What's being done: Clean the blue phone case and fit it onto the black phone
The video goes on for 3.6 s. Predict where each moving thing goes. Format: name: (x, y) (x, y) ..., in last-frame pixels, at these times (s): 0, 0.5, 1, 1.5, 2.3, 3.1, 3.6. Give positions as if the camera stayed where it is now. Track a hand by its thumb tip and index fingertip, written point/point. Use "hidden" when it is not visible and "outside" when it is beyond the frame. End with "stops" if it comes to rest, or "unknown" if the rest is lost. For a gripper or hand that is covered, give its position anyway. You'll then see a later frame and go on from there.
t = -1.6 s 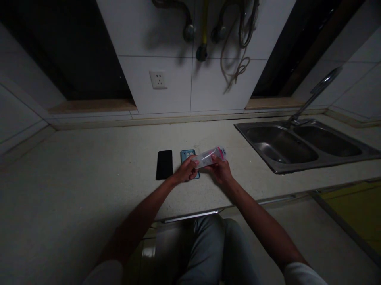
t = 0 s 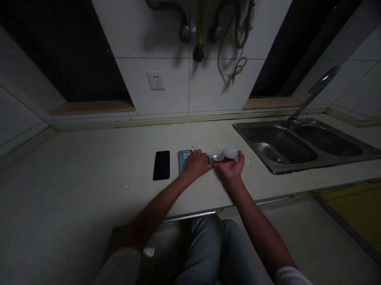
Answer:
translucent bottle with pink label: (229, 154) (232, 155) (231, 155) (228, 153) (226, 149) (213, 155) (216, 156)
small white wipe: hidden (206, 156) (203, 157) (200, 161) (197, 166) (199, 171) (198, 171)
left hand: (216, 164)/(208, 161) (206, 159)/(204, 163) (199, 155)/(194, 156) unknown
right hand: (239, 150)/(235, 150) (240, 151)/(236, 150) (238, 151)/(234, 151) (237, 150)/(234, 149) (225, 150)/(228, 145) (211, 154)/(213, 153) (215, 153)/(215, 154)

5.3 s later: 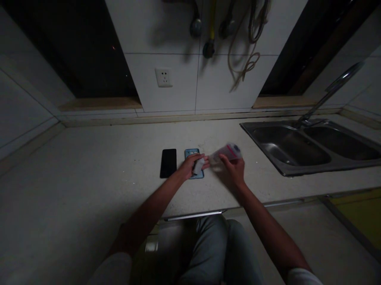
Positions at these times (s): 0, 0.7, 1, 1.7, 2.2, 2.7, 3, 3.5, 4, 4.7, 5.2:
translucent bottle with pink label: (225, 154) (244, 149) stops
small white wipe: hidden (196, 156) (200, 152) (207, 155) (205, 158) (211, 145) (201, 149) (196, 179) (199, 157) (191, 181) (202, 183)
blue phone case: (193, 160) (193, 160) (193, 160) (195, 164) (192, 163) (197, 166) (200, 173) (196, 164) (199, 169) (196, 165) (198, 167)
right hand: (220, 156)/(224, 151) (241, 148)/(254, 142) (209, 154)/(210, 144) (208, 149)/(208, 153) (206, 151)/(205, 156) (209, 150)/(204, 146) (199, 163)/(190, 154) (206, 189)/(191, 183) (207, 166)/(196, 160) (201, 186)/(188, 180) (210, 175)/(203, 172)

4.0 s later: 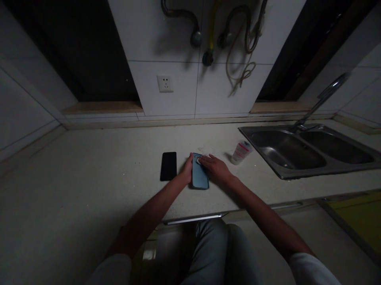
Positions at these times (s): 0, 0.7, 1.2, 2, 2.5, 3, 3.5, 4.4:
small white wipe: (199, 160) (191, 183) (202, 185) (223, 188) (217, 157) (190, 155) (205, 182) (195, 187)
right hand: (206, 169)/(196, 163) (201, 188)/(189, 182) (210, 177)/(203, 174) (208, 171)/(206, 172) (220, 159)/(221, 152) (196, 171)/(184, 164) (210, 185)/(202, 178) (201, 190)/(195, 187)

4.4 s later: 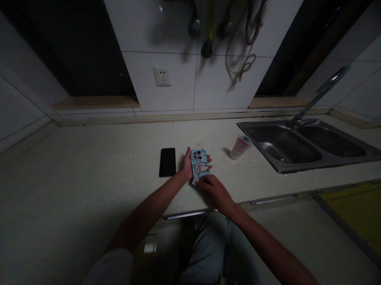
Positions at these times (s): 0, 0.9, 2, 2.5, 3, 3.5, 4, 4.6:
small white wipe: (195, 182) (204, 187) (193, 150) (194, 184) (215, 180) (216, 168) hidden hidden
blue phone case: (201, 165) (200, 166) (204, 175) (202, 163) (206, 164) (207, 165) (212, 166) (214, 166)
left hand: (189, 148)/(204, 152) (187, 148)/(202, 151) (193, 148)/(208, 151) (191, 146)/(202, 147) (201, 148)/(200, 149) (205, 156)/(201, 150) (183, 152)/(179, 148) (181, 160)/(171, 151)
right hand: (200, 185)/(194, 182) (213, 189)/(204, 188) (198, 156)/(190, 155) (201, 189)/(193, 190) (220, 178)/(219, 180) (210, 167)/(212, 161) (218, 162)/(218, 159) (218, 163)/(218, 160)

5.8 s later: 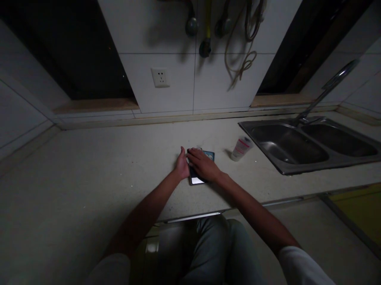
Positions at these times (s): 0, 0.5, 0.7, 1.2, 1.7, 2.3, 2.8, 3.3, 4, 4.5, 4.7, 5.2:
small white wipe: (205, 168) (193, 181) (196, 174) (202, 158) (194, 183) (196, 146) (190, 185) (194, 183) (199, 180) (193, 150) (193, 155) (194, 169)
right hand: (190, 163)/(184, 153) (194, 196)/(193, 176) (192, 183)/(196, 161) (183, 184)/(186, 161) (193, 205)/(193, 177) (185, 164)/(190, 148) (192, 208)/(189, 180) (198, 183)/(200, 161) (201, 194)/(197, 174) (190, 158)/(190, 151) (182, 161)/(184, 153) (188, 193)/(183, 172)

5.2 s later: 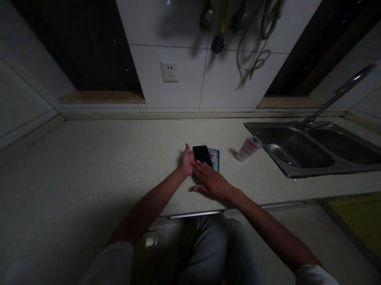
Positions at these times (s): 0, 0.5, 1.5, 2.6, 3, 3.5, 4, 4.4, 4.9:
small white wipe: (200, 167) (200, 182) (213, 157) (220, 174) (222, 160) hidden hidden hidden hidden
blue phone case: (215, 159) (215, 159) (215, 159) (215, 159) (215, 159) (211, 164) (205, 164) stops
black phone: (202, 160) (203, 161) (203, 164) (198, 157) stops
left hand: (188, 145)/(208, 147) (191, 145)/(207, 145) (192, 144)/(207, 146) (185, 142)/(200, 141) (185, 140)/(200, 144) (190, 145)/(197, 143) (195, 145)/(196, 146) stops
right hand: (194, 190)/(190, 169) (208, 188)/(198, 184) (217, 149)/(214, 145) (226, 168)/(225, 169) (227, 157)/(225, 158) (215, 157)/(219, 158) (210, 156)/(208, 154) (206, 155)/(206, 154) (206, 153)/(206, 151)

